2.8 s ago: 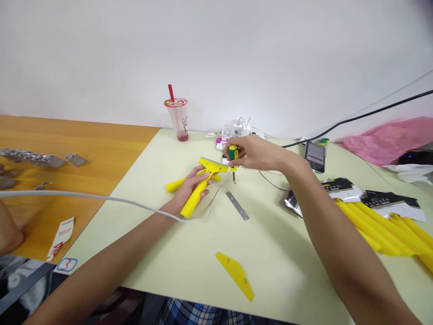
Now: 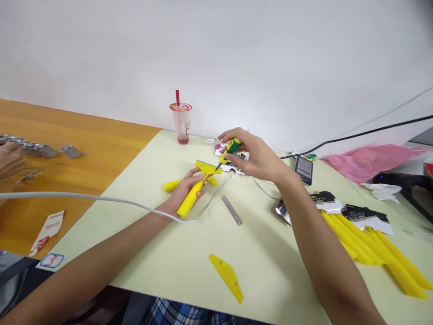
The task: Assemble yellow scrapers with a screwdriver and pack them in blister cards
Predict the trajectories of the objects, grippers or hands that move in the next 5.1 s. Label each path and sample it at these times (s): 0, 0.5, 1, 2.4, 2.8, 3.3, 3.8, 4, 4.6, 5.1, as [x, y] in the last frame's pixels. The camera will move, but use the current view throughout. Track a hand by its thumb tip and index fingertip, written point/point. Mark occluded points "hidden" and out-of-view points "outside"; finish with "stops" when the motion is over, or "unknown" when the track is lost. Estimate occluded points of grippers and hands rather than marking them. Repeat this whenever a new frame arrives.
green and yellow screwdriver: [229, 151] [222, 164] [231, 144] [229, 149] [224, 151] [223, 151] [224, 148] [228, 148] stops
right hand: [226, 156]/[220, 143] [222, 158]/[220, 160] [228, 138]/[235, 137] [224, 144]/[231, 145] [217, 147]/[222, 148] [215, 154]/[219, 150] [218, 152]/[218, 146] [222, 152]/[220, 145] stops

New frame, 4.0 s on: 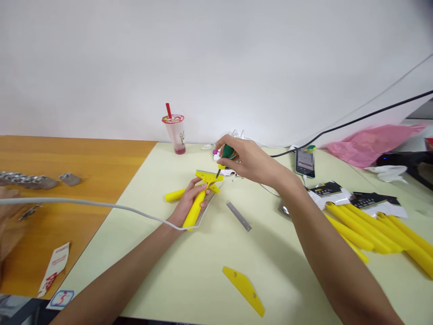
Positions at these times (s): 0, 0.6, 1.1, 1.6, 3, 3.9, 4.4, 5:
right hand: [220, 161]/[216, 154] [219, 162]/[217, 157] [219, 160]/[219, 154] [218, 164]/[217, 157] [215, 163]/[214, 152] [218, 165]/[217, 156] [213, 170]/[237, 155] [212, 168]/[242, 154]

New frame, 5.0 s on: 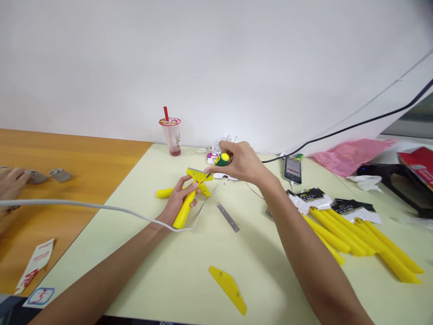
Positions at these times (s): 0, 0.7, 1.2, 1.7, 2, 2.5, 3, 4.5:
green and yellow screwdriver: [222, 161] [257, 148] [236, 167] [251, 149] [249, 140] [226, 143] [215, 150] [226, 144]
yellow scraper: [190, 197] [182, 189] [179, 184] [176, 175] [185, 116] [165, 104] [169, 111] [208, 110]
cardboard blister card: hidden [226, 173] [222, 172] [240, 155] [225, 141] [207, 136] [193, 140] [205, 123]
left hand: [202, 183]/[195, 177] [189, 176]/[184, 165] [180, 171]/[179, 162] [183, 161]/[179, 152] [201, 113]/[181, 86] [165, 76]/[161, 77] [167, 91]/[160, 89] [176, 91]/[190, 101]
right hand: [204, 168]/[232, 157] [242, 150]/[248, 149] [233, 177]/[238, 170] [250, 155]/[259, 160] [240, 143]/[247, 151] [219, 148]/[225, 151] [209, 145]/[211, 147] [202, 139]/[212, 144]

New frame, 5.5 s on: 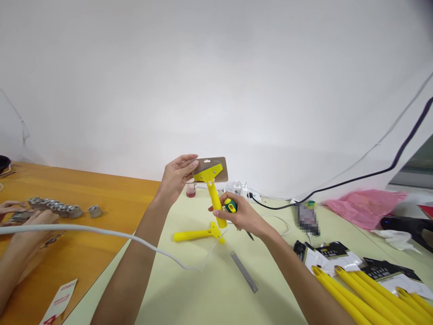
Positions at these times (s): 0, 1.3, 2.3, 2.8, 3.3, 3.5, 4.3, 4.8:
green and yellow screwdriver: [233, 209] [244, 200] [292, 280] [330, 319] [255, 265] [252, 258] [220, 207] [212, 219]
yellow scraper: [213, 191] [237, 205] [278, 262] [321, 308] outside outside outside hidden
yellow scraper: [200, 235] [200, 235] [200, 235] [200, 235] [202, 224] [194, 212] [191, 251] [190, 257]
metal scraper blade: [244, 272] [244, 272] [244, 272] [244, 272] [244, 272] [242, 266] [207, 217] [203, 229]
cardboard blister card: [210, 170] [220, 177] [259, 235] [294, 268] [296, 264] stops
left hand: [201, 162]/[197, 157] [221, 171]/[218, 165] [261, 240]/[258, 221] [228, 223]/[227, 218] [195, 229]/[198, 223] [190, 219]/[193, 214] [202, 228]/[204, 227] [202, 230]/[204, 230]
right hand: [213, 212]/[221, 207] [227, 200]/[222, 190] [278, 273]/[259, 236] [313, 310]/[299, 278] [246, 278]/[252, 267] [243, 269]/[250, 264] [212, 218]/[213, 219] [203, 227]/[209, 228]

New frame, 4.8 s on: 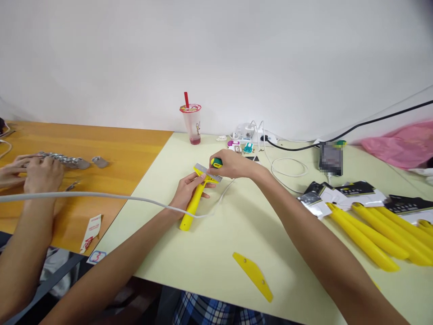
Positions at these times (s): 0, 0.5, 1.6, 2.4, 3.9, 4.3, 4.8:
green and yellow screwdriver: [218, 163] [227, 171] [234, 144] [226, 154] [219, 168] stops
yellow scraper: [196, 198] [195, 202] [193, 201] [194, 199] [198, 204] stops
yellow plastic clamp plate: [253, 274] [253, 274] [211, 149] [201, 162] [201, 172] [203, 175] [205, 177]
right hand: [209, 171]/[215, 172] [213, 185]/[228, 183] [211, 142]/[215, 141] [211, 162]/[216, 164] [211, 176]/[210, 177] stops

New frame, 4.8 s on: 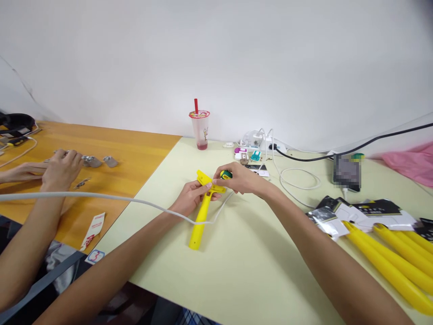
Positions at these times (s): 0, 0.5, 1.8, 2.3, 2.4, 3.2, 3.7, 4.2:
metal scraper blade: hidden hidden [208, 172] [204, 170] [204, 172] [210, 176] [208, 177] [200, 176]
right hand: [213, 182]/[216, 183] [221, 187]/[222, 185] [208, 172]/[215, 176] [207, 170]/[214, 174] [206, 174]/[212, 177] [216, 182]/[216, 181] [211, 179]/[214, 181] [210, 179]/[212, 181]

